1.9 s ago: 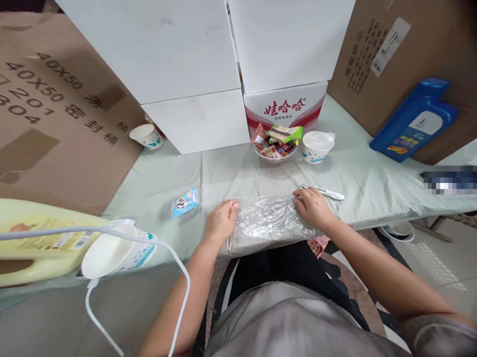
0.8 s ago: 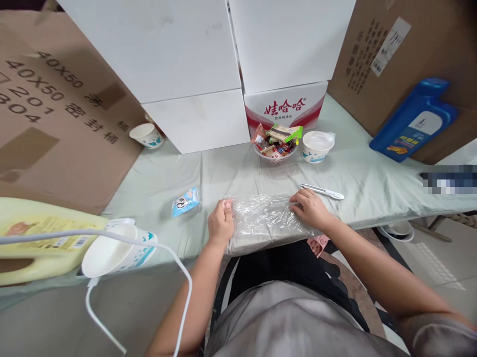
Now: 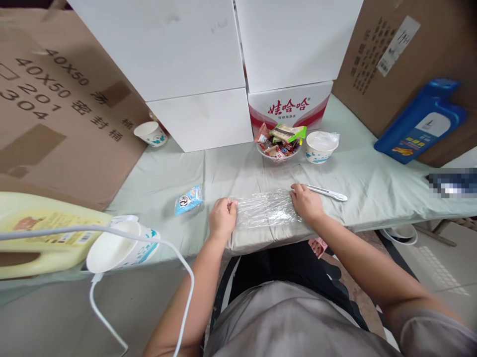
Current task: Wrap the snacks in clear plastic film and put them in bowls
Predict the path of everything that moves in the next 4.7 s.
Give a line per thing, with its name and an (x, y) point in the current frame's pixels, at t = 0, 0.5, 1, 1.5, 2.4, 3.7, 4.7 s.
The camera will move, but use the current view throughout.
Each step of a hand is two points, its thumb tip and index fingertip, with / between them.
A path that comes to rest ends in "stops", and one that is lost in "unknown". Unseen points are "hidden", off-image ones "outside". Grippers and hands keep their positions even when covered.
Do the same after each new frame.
clear plastic film sheet: (266, 210) (268, 210) (271, 213) (262, 219) (274, 216) (276, 219) (277, 220)
left hand: (234, 203)/(233, 205) (244, 204)/(246, 200) (265, 222)/(265, 204) (233, 219)/(230, 206) (237, 214)/(235, 206) (267, 225)/(265, 217) (277, 247)/(290, 236)
right hand: (293, 192)/(292, 189) (292, 193)/(291, 189) (286, 212)/(286, 197) (303, 236)/(293, 218) (309, 207)/(307, 205) (314, 234)/(308, 229) (266, 205)/(263, 200)

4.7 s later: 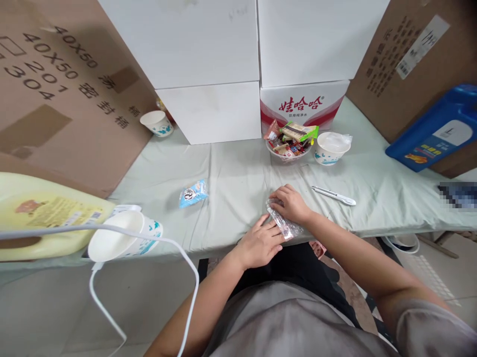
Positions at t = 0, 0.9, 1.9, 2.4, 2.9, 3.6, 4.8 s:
clear plastic film sheet: (283, 220) (282, 199) (277, 199) (275, 189) (342, 129) (326, 142) hidden
clear plastic film sheet: (194, 194) (194, 194) (194, 194) (194, 194) (194, 194) (194, 194) (270, 198)
light blue snack packet: (193, 194) (193, 194) (193, 194) (193, 194) (193, 194) (193, 194) (269, 198)
left hand: (282, 247)/(296, 237) (285, 200)/(280, 197) (270, 190)/(272, 190) (278, 195)/(267, 177) (275, 190)/(270, 184) (275, 194)/(276, 193) (263, 192)/(259, 183)
right hand: (272, 204)/(269, 198) (288, 181)/(291, 177) (289, 195)/(279, 198) (278, 195)/(279, 182) (343, 132)/(354, 118) (333, 135)/(327, 133) (325, 198)/(322, 192)

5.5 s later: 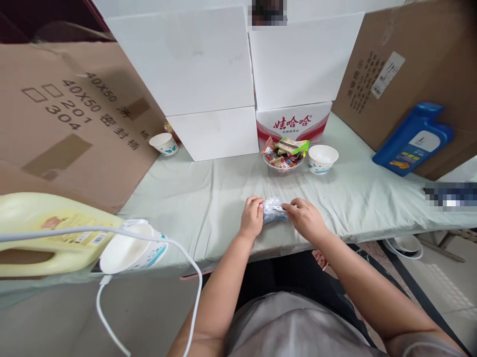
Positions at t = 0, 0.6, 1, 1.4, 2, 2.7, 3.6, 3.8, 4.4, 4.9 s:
clear plastic film sheet: (274, 209) (275, 209) (246, 210) (247, 201) (250, 201) (248, 211) (268, 198) (267, 198) (264, 220) (271, 230)
light blue snack packet: (274, 210) (275, 209) (261, 210) (259, 204) (264, 208) (265, 234) (266, 142) (280, 148) stops
white utility knife: (292, 209) (329, 208) stops
left hand: (260, 203)/(265, 201) (272, 208)/(273, 207) (221, 214)/(216, 211) (257, 213)/(262, 207) (259, 216)/(263, 204) (261, 237)/(259, 221) (250, 140)/(246, 145) (273, 158)/(270, 156) (245, 238)/(247, 234) (264, 230)/(267, 227)
right hand: (288, 212)/(282, 206) (278, 211)/(278, 205) (296, 201)/(295, 195) (278, 220)/(272, 217) (279, 216)/(277, 206) (276, 217)/(272, 211) (276, 217)/(272, 213) (275, 217)/(272, 213) (287, 211)/(288, 209) (281, 256)/(273, 241)

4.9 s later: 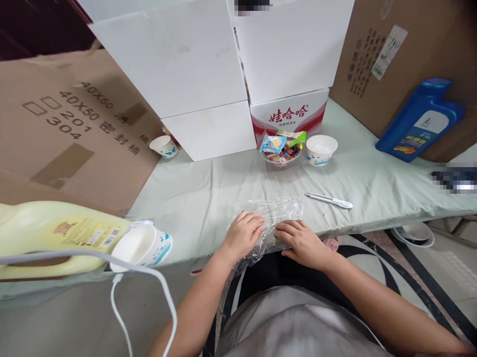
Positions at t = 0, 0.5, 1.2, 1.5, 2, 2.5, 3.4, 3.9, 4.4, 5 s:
left hand: (263, 226)/(266, 223) (254, 234)/(254, 225) (233, 234)/(234, 232) (241, 234)/(242, 234) (249, 217)/(247, 204) (245, 245)/(246, 247) (247, 231)/(248, 231) (250, 227)/(246, 228) (245, 218)/(237, 214) (240, 216)/(236, 212)
right hand: (282, 250)/(273, 236) (291, 241)/(279, 238) (300, 230)/(297, 232) (289, 232)/(290, 234) (287, 255)/(284, 257) (297, 240)/(297, 241) (306, 247)/(293, 218) (307, 237)/(295, 232) (312, 216)/(311, 199) (321, 222)/(313, 217)

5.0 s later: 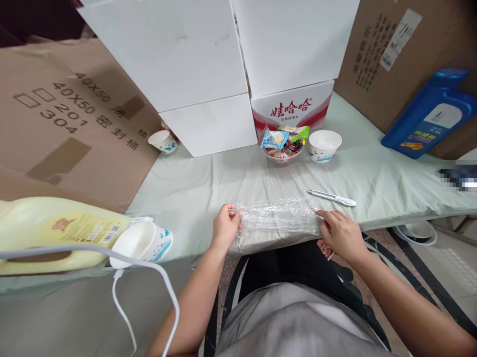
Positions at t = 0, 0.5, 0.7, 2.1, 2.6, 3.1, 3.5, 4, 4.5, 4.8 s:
clear plastic film sheet: (277, 220) (275, 218) (266, 219) (277, 220) (272, 221) (276, 221) (274, 222) (271, 220) stops
left hand: (241, 212)/(237, 209) (241, 213)/(240, 208) (230, 211)/(227, 206) (268, 227)/(268, 214) (256, 232)/(249, 210) (250, 227)/(249, 210) (250, 249)/(248, 231) (230, 226)/(231, 225) (230, 218)/(227, 211) (273, 238)/(267, 215)
right hand: (323, 220)/(316, 214) (308, 214)/(301, 206) (294, 220)/(290, 203) (294, 220)/(291, 203) (293, 231)/(291, 208) (316, 237)/(307, 238) (319, 239)/(312, 230) (318, 222)/(311, 219) (307, 209)/(307, 203) (281, 243)/(275, 218)

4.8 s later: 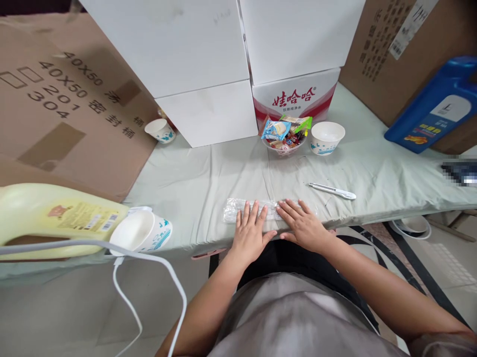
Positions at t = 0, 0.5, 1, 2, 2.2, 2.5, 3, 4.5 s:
clear plastic film sheet: (270, 211) (284, 216) (284, 204) (271, 199) (272, 199) (275, 196) (269, 188) (272, 183)
left hand: (272, 229)/(267, 206) (289, 242)/(291, 220) (287, 246)/(295, 224) (282, 234)/(284, 209) (283, 235)/(287, 220) (268, 197)/(252, 186) (267, 183)/(261, 175) (270, 189)/(271, 180)
right hand: (280, 234)/(275, 210) (319, 235)/(310, 236) (294, 196)/(290, 193) (270, 185)/(265, 182) (269, 186)/(268, 182) (273, 178)/(273, 178) (267, 189)/(267, 173) (270, 186)/(275, 182)

